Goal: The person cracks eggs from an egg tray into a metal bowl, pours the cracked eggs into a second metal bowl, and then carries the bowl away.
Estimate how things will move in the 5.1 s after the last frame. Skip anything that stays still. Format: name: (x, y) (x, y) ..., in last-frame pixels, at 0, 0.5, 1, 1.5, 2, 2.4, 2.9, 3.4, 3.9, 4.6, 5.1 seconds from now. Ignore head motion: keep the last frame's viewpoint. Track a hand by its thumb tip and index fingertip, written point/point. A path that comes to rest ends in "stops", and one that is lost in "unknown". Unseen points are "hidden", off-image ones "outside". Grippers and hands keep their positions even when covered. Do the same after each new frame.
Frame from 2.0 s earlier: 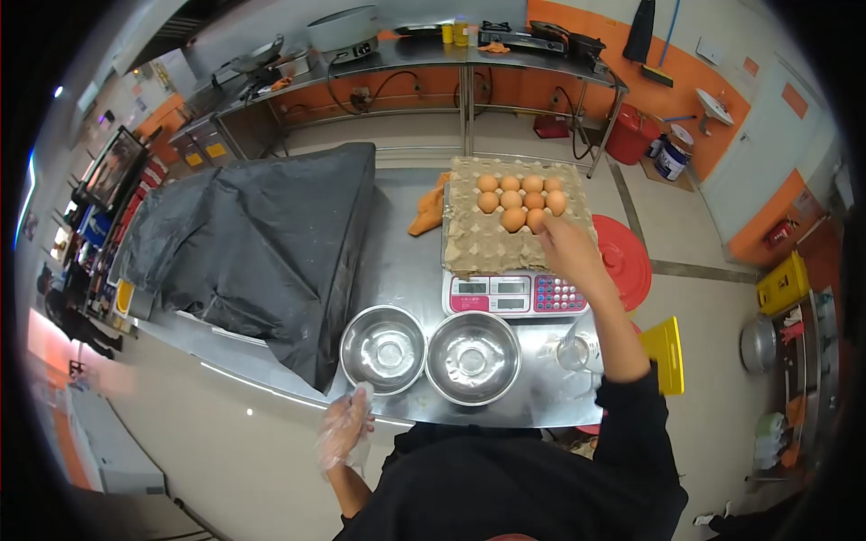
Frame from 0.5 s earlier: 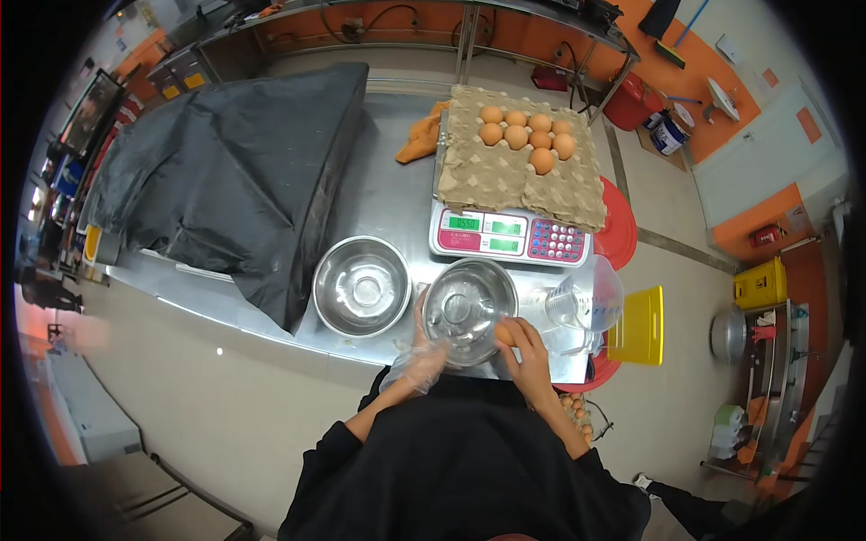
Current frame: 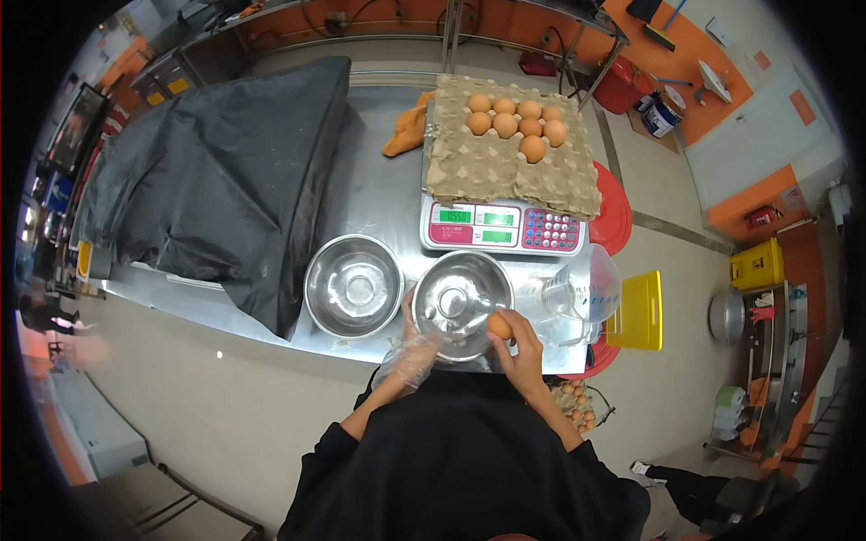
brown egg: (499, 326) (489, 320) (483, 301) (468, 307) stops
left hand: (437, 330)/(406, 288) (436, 321)/(416, 302) (360, 288)/(390, 268) (301, 284)/(329, 240) (302, 249)/(262, 207) (324, 242)/(318, 186) (431, 270)/(407, 221) (479, 323)/(473, 293) (498, 351)/(509, 346) (493, 351)/(501, 340) (495, 379)/(503, 372)
right hand: (489, 336)/(501, 310) (479, 331)/(495, 308) (476, 309)/(487, 286) (467, 317)/(468, 294) (405, 336)/(392, 311) (398, 333)/(396, 294) (408, 279)/(396, 242) (534, 265)/(532, 232) (574, 297)/(530, 255) (540, 301)/(506, 268) (559, 307)/(531, 262)

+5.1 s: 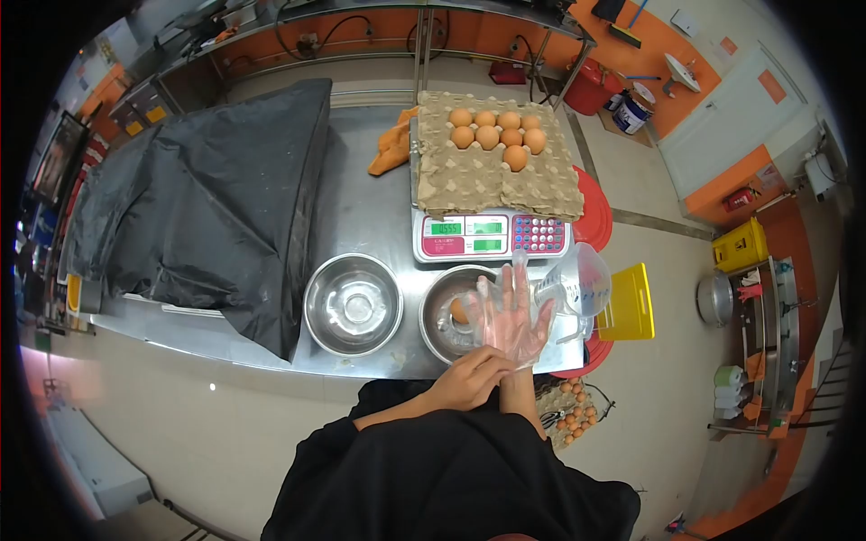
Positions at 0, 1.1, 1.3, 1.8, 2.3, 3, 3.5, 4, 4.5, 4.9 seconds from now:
brown egg: (460, 310) (460, 310) (460, 310) (466, 309) (491, 339) (482, 330) (486, 327) (455, 313) stops
left hand: (502, 378)/(510, 371) (496, 389)/(498, 384) (507, 374)/(506, 365) (444, 336)/(418, 314) (428, 326)/(415, 292) (426, 327)/(409, 295) (424, 324)/(410, 295) (425, 331)/(410, 306) (426, 330)/(406, 303) (421, 335)/(403, 312)
right hand: (555, 303)/(524, 265) (574, 312)/(543, 260) (540, 288)/(526, 252) (457, 318)/(459, 291) (484, 349)/(477, 333) (478, 337)/(475, 319) (482, 335)/(483, 314) (455, 327)/(449, 304) (449, 332)/(442, 306) (451, 330)/(448, 301)

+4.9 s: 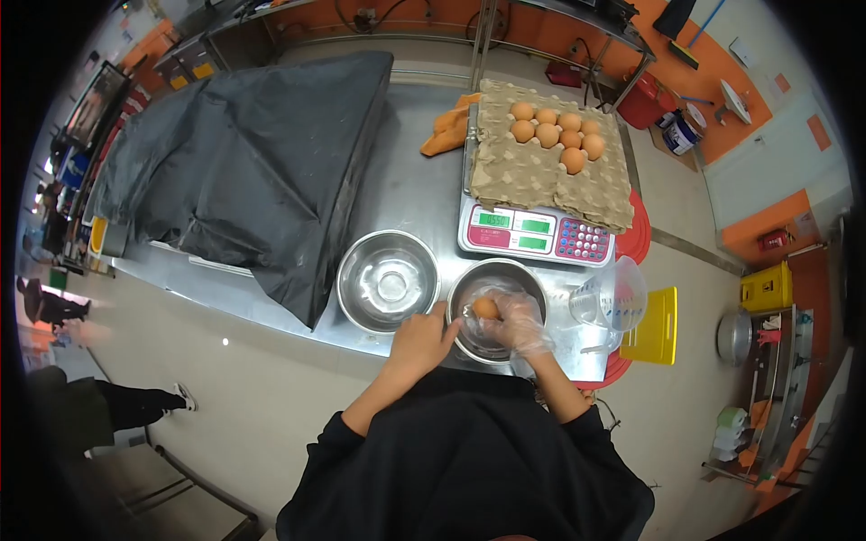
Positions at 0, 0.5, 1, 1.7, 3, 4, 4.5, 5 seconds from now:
brown egg: (484, 308) (501, 298) (503, 300) (504, 296) (507, 288) (511, 303) (512, 204) (526, 151)
left hand: (454, 324)/(440, 298) (492, 313)/(501, 285) (495, 310)/(497, 288) (496, 300)/(494, 284) (499, 298)/(507, 279) (500, 308)/(503, 293) (495, 199)/(502, 194) (529, 128)/(509, 129)
right hand: (484, 323)/(485, 293) (508, 304)/(505, 290) (503, 308)/(502, 288) (508, 307)/(506, 278) (525, 302)/(519, 282) (526, 304)/(525, 286) (563, 272)/(568, 250) (547, 327)/(553, 321)

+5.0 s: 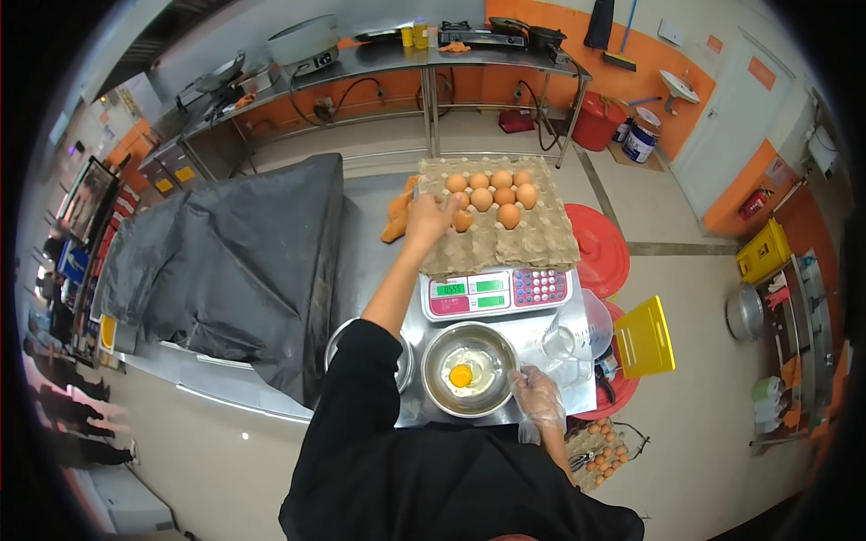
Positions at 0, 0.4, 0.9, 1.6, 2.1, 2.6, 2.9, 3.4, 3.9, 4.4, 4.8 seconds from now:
steel mixing bowl: (470, 369) (469, 369) (466, 368) (349, 339) (348, 351) (377, 336) (418, 334) (482, 370) stops
brown egg: (507, 215) (507, 215) (507, 215) (507, 215) (507, 215) (507, 215) (507, 215) (507, 215) (512, 217) (493, 294) (503, 376)
left hand: (458, 199)/(444, 204) (497, 221)/(484, 186) (331, 371)/(330, 360) (343, 413)/(349, 398) (331, 422)/(340, 408) (317, 435)/(326, 422) (328, 429)/(338, 418) (432, 259)/(436, 250) (514, 227)/(524, 205) (490, 304)/(498, 284) (467, 371)/(455, 343)
right hand: (516, 373)/(523, 366) (503, 376)/(514, 363) (514, 374)/(511, 359) (397, 360)/(379, 340) (391, 373)/(377, 363) (407, 368)/(420, 339) (434, 375)/(443, 359) (507, 400)/(536, 392) (515, 333)/(524, 322) (498, 331)/(516, 293) (497, 388)/(510, 359)

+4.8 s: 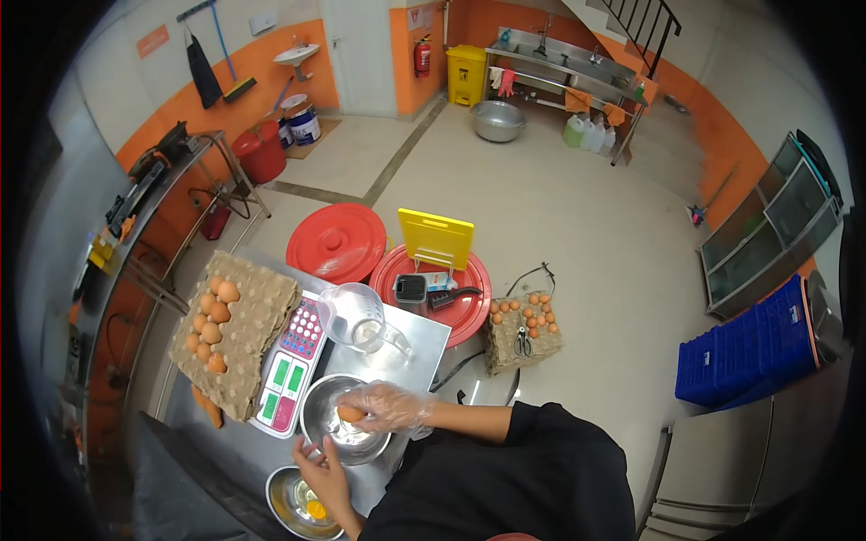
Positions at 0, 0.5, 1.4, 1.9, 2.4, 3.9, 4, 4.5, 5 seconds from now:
steel mixing bowl: (346, 419) (349, 411) (341, 418) (346, 418) (345, 422) (331, 427) stops
brown egg: (350, 411) (374, 412) (353, 413) (353, 417) (361, 413) (318, 417) stops
left hand: (330, 439)/(306, 433) (355, 447)/(319, 442) (351, 455)/(311, 432) (354, 457)/(315, 434) (351, 460)/(310, 440) (316, 426)/(301, 414) stops
right hand: (357, 423)/(336, 399) (378, 425)/(362, 402) (357, 425)/(345, 418) (363, 426)/(347, 416) (361, 426)/(347, 419) (314, 419)/(306, 414) (314, 418)/(307, 415) stops

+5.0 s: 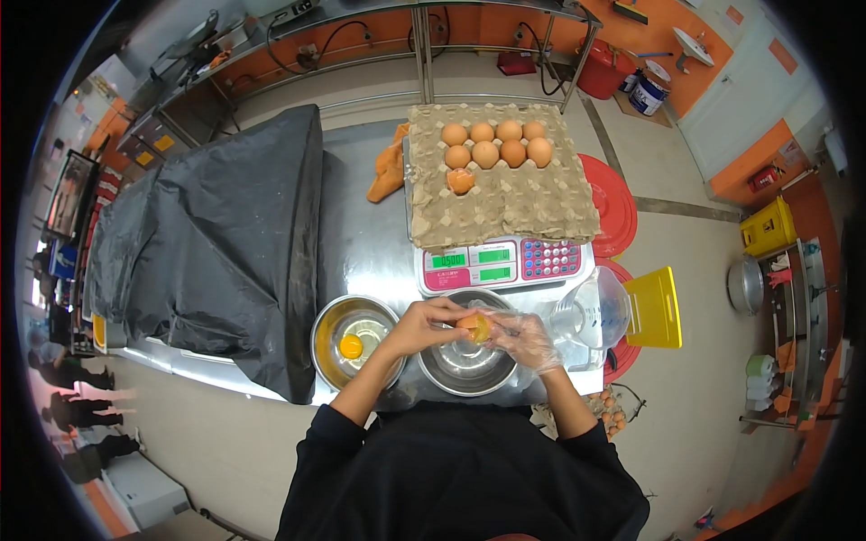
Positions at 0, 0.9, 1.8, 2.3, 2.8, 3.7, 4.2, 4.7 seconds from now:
steel mixing bowl: (468, 344) (468, 344) (468, 344) (468, 344) (434, 333) (324, 351) (418, 313) (471, 346)
brown egg: (474, 326) hidden (509, 182) (489, 180) stops
left hand: (462, 335)/(472, 310) (450, 350)/(464, 340) (411, 260)/(427, 250) (324, 379)/(327, 370) (324, 401)/(324, 392) (328, 404)/(330, 392) (314, 393)/(319, 383) (401, 362)/(401, 350)
right hand: (485, 330)/(478, 312) (493, 364)/(491, 355) (490, 205)/(516, 168) (518, 334)/(540, 322) (480, 355)/(485, 324) (382, 369)/(355, 364) (441, 351)/(448, 341) (514, 352)/(543, 333)

